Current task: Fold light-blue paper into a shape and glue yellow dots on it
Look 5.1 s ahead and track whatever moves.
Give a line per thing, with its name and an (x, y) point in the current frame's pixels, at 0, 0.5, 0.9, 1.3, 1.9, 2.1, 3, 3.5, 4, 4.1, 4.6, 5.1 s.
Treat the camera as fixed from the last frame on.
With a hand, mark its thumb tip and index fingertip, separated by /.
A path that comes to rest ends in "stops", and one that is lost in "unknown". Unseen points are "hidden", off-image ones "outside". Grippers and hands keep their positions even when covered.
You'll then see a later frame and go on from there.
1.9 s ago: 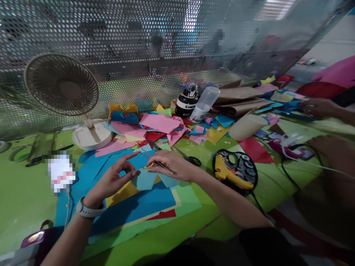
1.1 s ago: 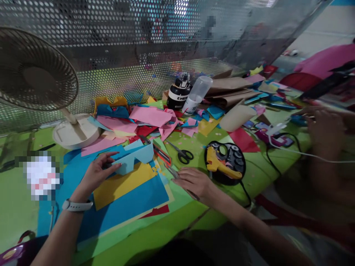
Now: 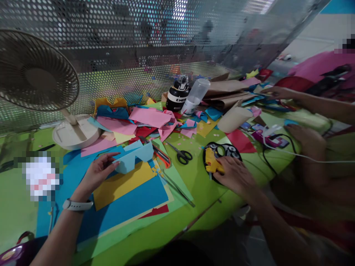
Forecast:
folded light-blue paper: (135, 156) (135, 156) (136, 156) (136, 155) (140, 161) (141, 161) (142, 165) stops
yellow hot glue gun: (213, 163) (216, 159) (202, 158) (161, 166) (147, 178) (147, 179) (148, 181) stops
left hand: (119, 163)/(120, 154) (121, 165)/(121, 155) (120, 164)/(121, 155) (118, 163)/(121, 155) (120, 166)/(124, 158) (121, 167)/(125, 158) (122, 168)/(128, 160) stops
right hand: (217, 170)/(216, 160) (216, 168)/(218, 161) (196, 163)/(200, 160) (158, 174)/(163, 173) (146, 190)/(154, 184) (146, 190)/(156, 184) (147, 192)/(158, 186) stops

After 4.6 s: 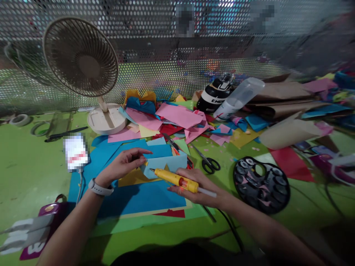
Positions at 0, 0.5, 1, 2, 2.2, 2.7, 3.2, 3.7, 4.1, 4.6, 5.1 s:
folded light-blue paper: (166, 163) (165, 163) (166, 163) (166, 163) (167, 161) (163, 148) (162, 145) stops
metal tweezers: (205, 208) (205, 208) (205, 208) (205, 208) (205, 208) (205, 208) (205, 208) (209, 191) (220, 182) (212, 158) (204, 156)
yellow hot glue gun: (177, 180) (177, 180) (177, 180) (178, 181) (182, 186) (247, 177) (253, 182) (256, 184) stops
left hand: (147, 160)/(152, 153) (147, 160)/(152, 153) (147, 161)/(153, 153) (147, 160)/(152, 153) (147, 159)/(152, 152) (142, 150)/(146, 143) (141, 148)/(143, 141) (140, 148)/(142, 142) stops
right hand: (170, 190)/(183, 187) (170, 190)/(183, 187) (170, 189)/(183, 187) (171, 190)/(185, 188) (173, 197)/(182, 191) (237, 178)/(247, 178) (255, 188)/(255, 183) (210, 197)/(206, 193) (211, 171)/(206, 172) (189, 158)/(187, 161) (185, 157)/(185, 159)

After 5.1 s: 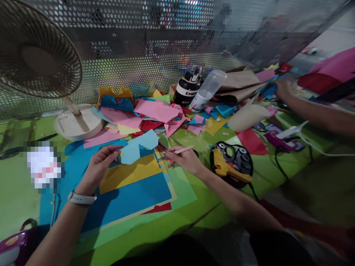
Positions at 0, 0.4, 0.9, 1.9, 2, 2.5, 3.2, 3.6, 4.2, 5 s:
metal tweezers: (177, 151) (179, 151) (181, 152) (181, 160) (182, 159) (184, 162) (184, 157) (185, 159) (186, 158) (188, 155)
left hand: (120, 153)/(122, 147) (120, 152)/(122, 147) (126, 157)/(128, 153) stops
right hand: (165, 154)/(166, 156) (166, 154)/(166, 155) (167, 152)/(168, 154) (164, 159)/(163, 160) (166, 159)/(164, 158) (168, 161)/(165, 160) (170, 156)/(168, 156) (168, 158)/(167, 158) (170, 158)/(171, 160) (171, 155)/(171, 155)

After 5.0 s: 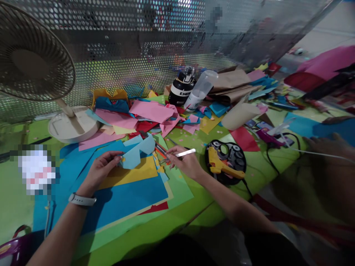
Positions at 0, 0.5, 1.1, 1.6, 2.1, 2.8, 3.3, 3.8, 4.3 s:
folded light-blue paper: (139, 150) (138, 150) (140, 166) (142, 169) (142, 169) (140, 167) (140, 162) (139, 158) (139, 159)
metal tweezers: (180, 154) (181, 151) (157, 148) (158, 149) (158, 150) stops
small yellow paper dot: hidden (159, 162) (129, 170) stops
left hand: (123, 158)/(123, 154) (121, 157)/(122, 152) (121, 161)/(126, 151) (122, 163)/(128, 153) (123, 162)/(128, 152) (123, 162)/(127, 153) (122, 162)/(127, 154) (127, 170)/(129, 155) (128, 173)/(131, 156)
right hand: (167, 156)/(167, 156) (170, 150)/(171, 150) (145, 146)/(148, 144) (146, 149)/(149, 147) stops

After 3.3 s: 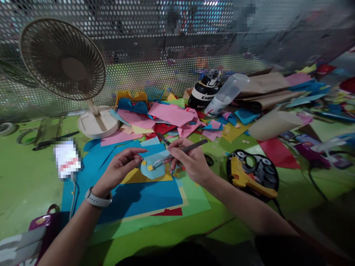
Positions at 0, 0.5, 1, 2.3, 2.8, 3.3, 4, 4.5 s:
folded light-blue paper: (159, 162) (159, 157) (159, 159) (158, 145) (159, 147) (158, 149) (161, 143) (158, 145)
metal tweezers: (180, 152) (179, 153) (179, 154) (181, 167) (180, 165) (176, 169) (177, 161) (174, 164)
small yellow paper dot: (150, 168) (150, 169) (150, 169) (148, 161) (149, 163) (151, 159) (153, 154) (149, 154)
left hand: (142, 159)/(146, 152) (146, 168)/(149, 154) (147, 171)/(150, 155) (144, 163)/(140, 139) (146, 164)/(146, 144) (150, 165)/(148, 147) (125, 149)/(131, 146) (150, 161)/(151, 161)
right hand: (169, 148)/(170, 150) (168, 149)/(169, 150) (167, 149)/(169, 151) (163, 161)/(166, 157) (161, 161)/(166, 150) (160, 163)/(163, 153) (166, 152)/(172, 151) (163, 154)/(167, 154)

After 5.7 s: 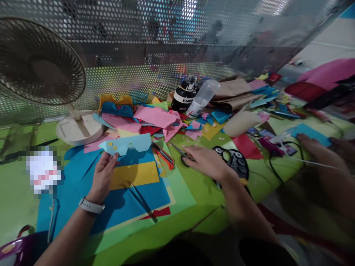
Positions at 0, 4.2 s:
folded light-blue paper: (128, 145) (133, 150)
yellow hot glue gun: (243, 181) (147, 171)
small yellow paper dot: (115, 146) (123, 148)
left hand: (119, 154)/(118, 149) (125, 159)/(128, 153)
right hand: (186, 158)/(183, 153) (147, 180)/(154, 177)

